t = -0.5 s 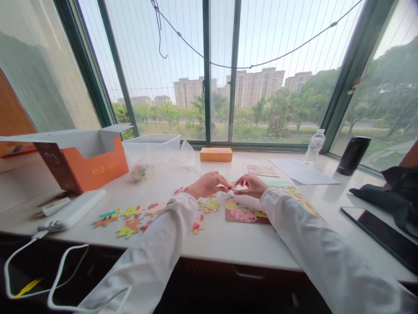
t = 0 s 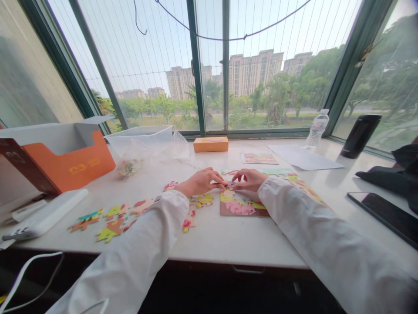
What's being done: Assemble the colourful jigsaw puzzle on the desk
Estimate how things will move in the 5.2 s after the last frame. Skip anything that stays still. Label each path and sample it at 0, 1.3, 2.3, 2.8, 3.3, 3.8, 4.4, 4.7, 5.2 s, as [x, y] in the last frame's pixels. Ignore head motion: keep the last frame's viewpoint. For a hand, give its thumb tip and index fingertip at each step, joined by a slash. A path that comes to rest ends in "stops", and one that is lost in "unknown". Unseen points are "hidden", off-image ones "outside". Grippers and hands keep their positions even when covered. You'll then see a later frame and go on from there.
right hand: [232, 189]/[233, 182] [233, 186]/[233, 182] [232, 186]/[232, 182] [233, 180]/[230, 175] [232, 180]/[229, 177] [233, 181]/[229, 175] [233, 181]/[229, 175] [231, 182]/[229, 177] [229, 188]/[230, 183]

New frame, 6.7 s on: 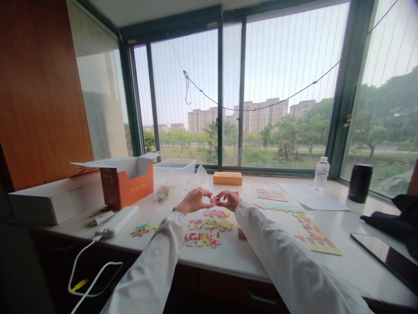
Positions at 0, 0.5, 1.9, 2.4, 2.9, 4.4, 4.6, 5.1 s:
red and pink jigsaw piece: [214, 200] [246, 202] [244, 206] [245, 206] [243, 206] hidden hidden hidden
rainbow-striped jigsaw piece: [209, 214] hidden hidden hidden hidden [207, 211] [211, 210] [220, 201]
left hand: [213, 206]/[213, 197] [244, 207]/[246, 201] [235, 204]/[244, 203] [233, 204]/[245, 205] [232, 202]/[243, 203] [206, 215]/[211, 208] [205, 216]/[210, 210] [218, 207]/[220, 199]
right hand: [216, 205]/[217, 200] [249, 209]/[247, 203] [250, 207]/[248, 206] [256, 206]/[248, 208] [258, 207]/[247, 209] [212, 220]/[213, 213] [212, 219]/[213, 210] [222, 206]/[223, 200]

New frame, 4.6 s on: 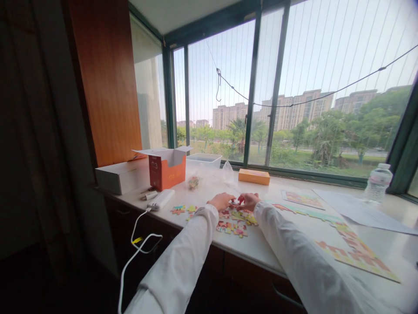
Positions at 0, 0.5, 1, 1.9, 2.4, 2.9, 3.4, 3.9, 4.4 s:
rainbow-striped jigsaw piece: [237, 201] [247, 195] [283, 198] [280, 206] stops
left hand: [231, 206]/[235, 202] [244, 200]/[246, 193] [278, 201]/[282, 193] [271, 210]/[280, 207] [274, 213]/[280, 209] [273, 209]/[279, 209] stops
right hand: [237, 210]/[238, 203] [248, 200]/[249, 195] [287, 205]/[285, 199] [285, 211]/[282, 209] [285, 211]/[283, 210] [286, 210]/[283, 207] [288, 209]/[286, 208] [297, 209]/[284, 208] [298, 210]/[284, 208]

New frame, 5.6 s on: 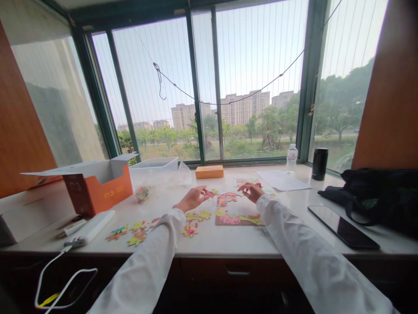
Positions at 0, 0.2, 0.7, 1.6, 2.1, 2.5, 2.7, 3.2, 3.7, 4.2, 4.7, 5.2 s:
pink patterned jigsaw piece: [211, 193] [235, 190] [241, 195] [239, 196] [240, 196] [238, 199] stops
yellow-green jigsaw piece: [204, 215] [204, 215] [204, 215] [204, 215] [204, 215] [204, 215] [204, 215] [204, 215] [205, 210] [248, 191] [250, 196] [248, 196]
left hand: [211, 197]/[210, 190] [232, 196]/[232, 190] [239, 198]/[239, 189] [234, 196]/[238, 190] [233, 196]/[238, 193] [228, 195]/[236, 188] [214, 190]/[221, 188] [201, 221]/[201, 210] [204, 216]/[206, 203] [249, 197]/[249, 187] [242, 196]/[248, 192] [241, 197]/[247, 194]
right hand: [243, 192]/[238, 192] [244, 189]/[242, 188] [242, 196]/[243, 194] [244, 196]/[243, 196] [246, 195]/[245, 196] [246, 196]/[246, 198] [246, 195]/[246, 196] [214, 217]/[213, 211] [210, 217]/[209, 208] [251, 198]/[250, 191] [255, 200]/[254, 196] [253, 199]/[251, 196]

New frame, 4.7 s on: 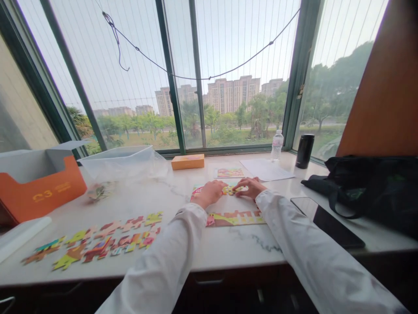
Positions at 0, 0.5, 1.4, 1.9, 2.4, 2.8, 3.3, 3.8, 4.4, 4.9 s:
yellow-green jigsaw piece: [154, 218] [154, 218] [154, 218] [154, 218] [154, 218] [154, 218] [158, 220] [175, 203] [233, 188] [239, 189]
left hand: [220, 191]/[228, 186] [219, 192]/[226, 188] [221, 192]/[229, 191] [221, 191]/[229, 193] [210, 182]/[217, 180] [155, 213]/[161, 205] [148, 229]/[156, 212] [168, 213]/[174, 197] [227, 185]/[230, 180] [228, 194]/[237, 191]
right hand: [235, 194]/[233, 190] [232, 193]/[231, 190] [235, 189]/[235, 188] [235, 191]/[235, 190] [238, 184]/[237, 183] [215, 195]/[216, 195] [162, 225]/[165, 215] [179, 212]/[179, 200] [243, 188]/[242, 183] [243, 192]/[244, 190]

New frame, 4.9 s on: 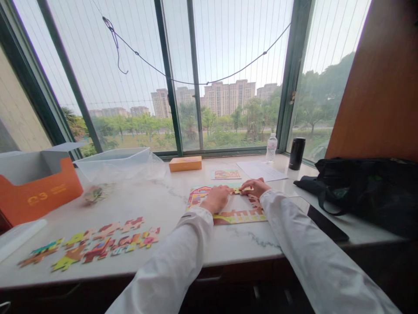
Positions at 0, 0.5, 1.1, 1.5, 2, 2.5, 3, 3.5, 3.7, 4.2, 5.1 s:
peach and red jigsaw piece: [133, 223] [133, 223] [133, 223] [133, 223] [133, 223] [133, 223] [133, 223] [133, 223] [133, 223] [133, 223] [212, 192]
left hand: [225, 195]/[234, 192] [227, 196]/[236, 194] [229, 198]/[239, 195] [230, 197]/[238, 195] [230, 197]/[238, 195] [229, 195]/[236, 195] [233, 195]/[236, 196] [191, 188]/[199, 186] [140, 200]/[146, 196] [122, 239]/[131, 222] [211, 200]/[212, 186]

